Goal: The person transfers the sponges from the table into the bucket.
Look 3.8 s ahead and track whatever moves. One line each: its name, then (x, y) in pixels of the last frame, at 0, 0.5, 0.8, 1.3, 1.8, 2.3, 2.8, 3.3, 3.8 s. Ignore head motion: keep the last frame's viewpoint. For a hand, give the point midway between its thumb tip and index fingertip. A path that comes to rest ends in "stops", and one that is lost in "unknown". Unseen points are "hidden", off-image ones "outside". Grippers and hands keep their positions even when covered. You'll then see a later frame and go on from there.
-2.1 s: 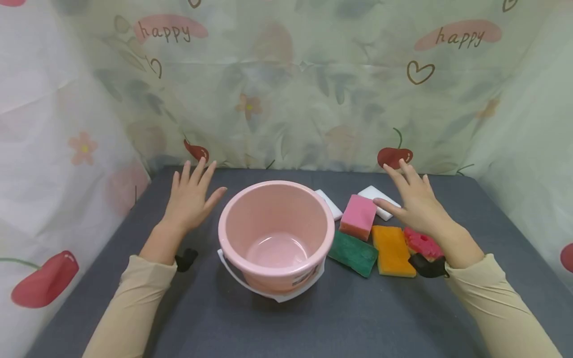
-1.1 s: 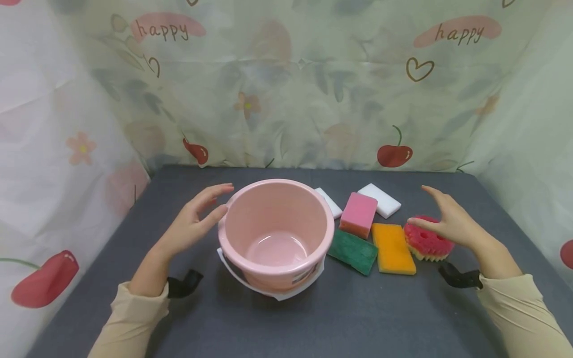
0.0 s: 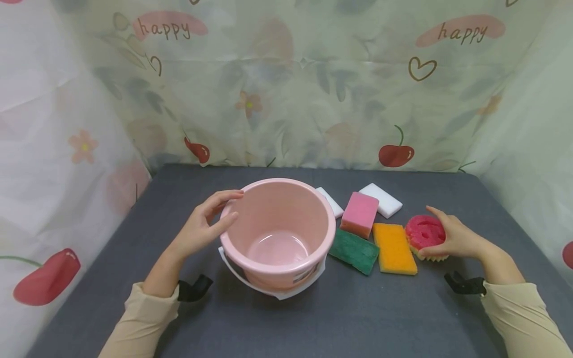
round pink smiley sponge: (427, 236) (428, 229) (427, 220) (421, 208) (411, 197) (399, 189) (386, 184) (363, 187) (338, 197)
right hand: (417, 228) (418, 222) (418, 215) (414, 204) (405, 196) (392, 188) (380, 185) (360, 189) (336, 198)

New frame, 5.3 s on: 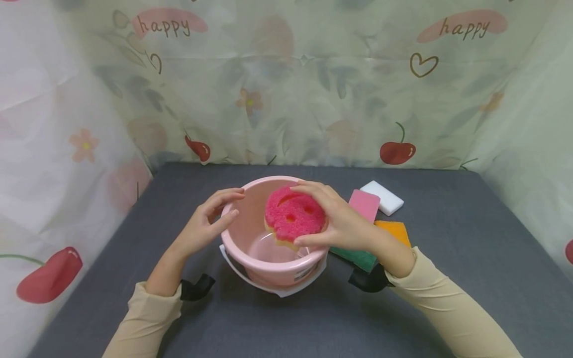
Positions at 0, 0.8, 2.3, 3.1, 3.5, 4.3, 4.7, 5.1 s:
round pink smiley sponge: (295, 215) (287, 249) stops
pink and orange rectangular sponge: (364, 207) (364, 207) (364, 207) (360, 211) (359, 210) (361, 204) (362, 199) (362, 191)
right hand: (293, 215) (290, 219) (357, 196) (363, 209) (363, 207) (366, 201) (367, 197) (369, 190)

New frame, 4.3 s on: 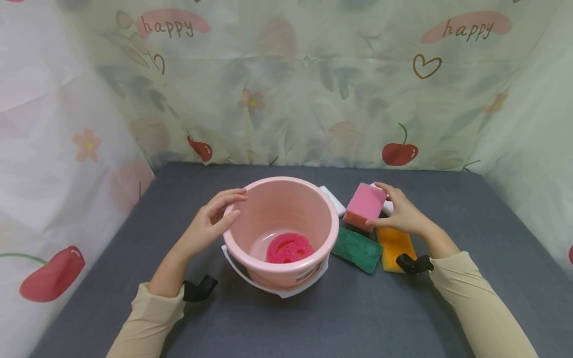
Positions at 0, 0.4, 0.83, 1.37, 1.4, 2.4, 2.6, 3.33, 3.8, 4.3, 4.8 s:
pink and orange rectangular sponge: (364, 206) (365, 202) (367, 194) (368, 187) (368, 186) (363, 178) (360, 178) (341, 184) (326, 191) (311, 200) (300, 210)
right hand: (368, 202) (370, 198) (372, 191) (374, 185) (374, 184) (372, 179) (370, 180) (352, 188) (339, 196) (323, 203) (311, 210)

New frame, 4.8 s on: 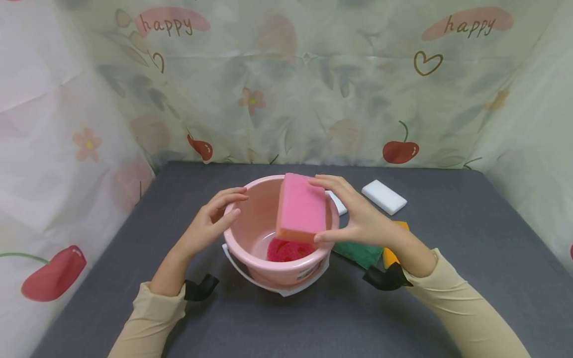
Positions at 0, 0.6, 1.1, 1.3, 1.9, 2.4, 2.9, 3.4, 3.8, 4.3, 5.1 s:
pink and orange rectangular sponge: (301, 209) (295, 216) (279, 234) stops
green scouring sponge: (359, 254) (359, 254) (359, 254) (359, 254) (359, 254) (359, 254) (359, 254) (359, 254) (359, 254) (354, 244) (354, 235)
right hand: (312, 209) (304, 214) (304, 215) (304, 215) (320, 206) (344, 199) (347, 216) (344, 233) (344, 239) (344, 239) (346, 230)

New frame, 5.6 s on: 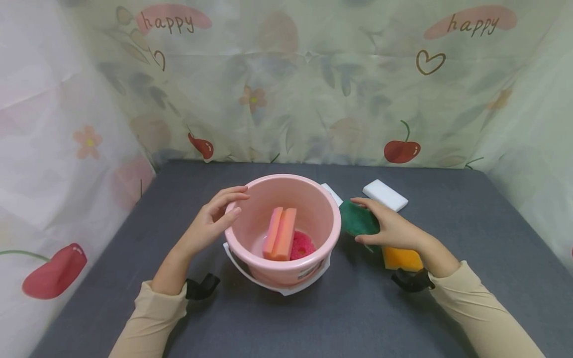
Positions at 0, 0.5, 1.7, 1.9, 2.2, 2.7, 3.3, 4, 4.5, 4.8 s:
green scouring sponge: (359, 221) (361, 208) (360, 189) (356, 188) (349, 186) (333, 187) (315, 193) (301, 205) (294, 232) (313, 231)
right hand: (350, 218) (355, 204) (357, 185) (354, 184) (349, 184) (333, 186) (316, 193) (301, 200) (296, 205) (305, 204)

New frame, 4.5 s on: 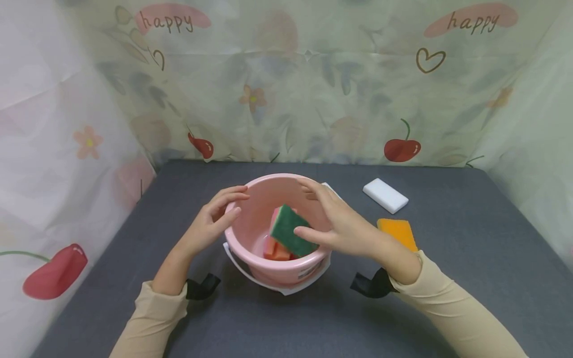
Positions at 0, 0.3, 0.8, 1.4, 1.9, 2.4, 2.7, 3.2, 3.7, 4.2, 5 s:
green scouring sponge: (294, 232) (313, 230) stops
yellow-orange rectangular sponge: (398, 234) (398, 234) (398, 234) (398, 234) (398, 234) (398, 234) (398, 234) (399, 244) (394, 236) (388, 220) (379, 203)
right hand: (296, 204) (305, 204) (342, 192) (367, 198) (382, 211) (393, 225) (396, 232) (396, 240) (391, 231) (386, 219) (383, 204)

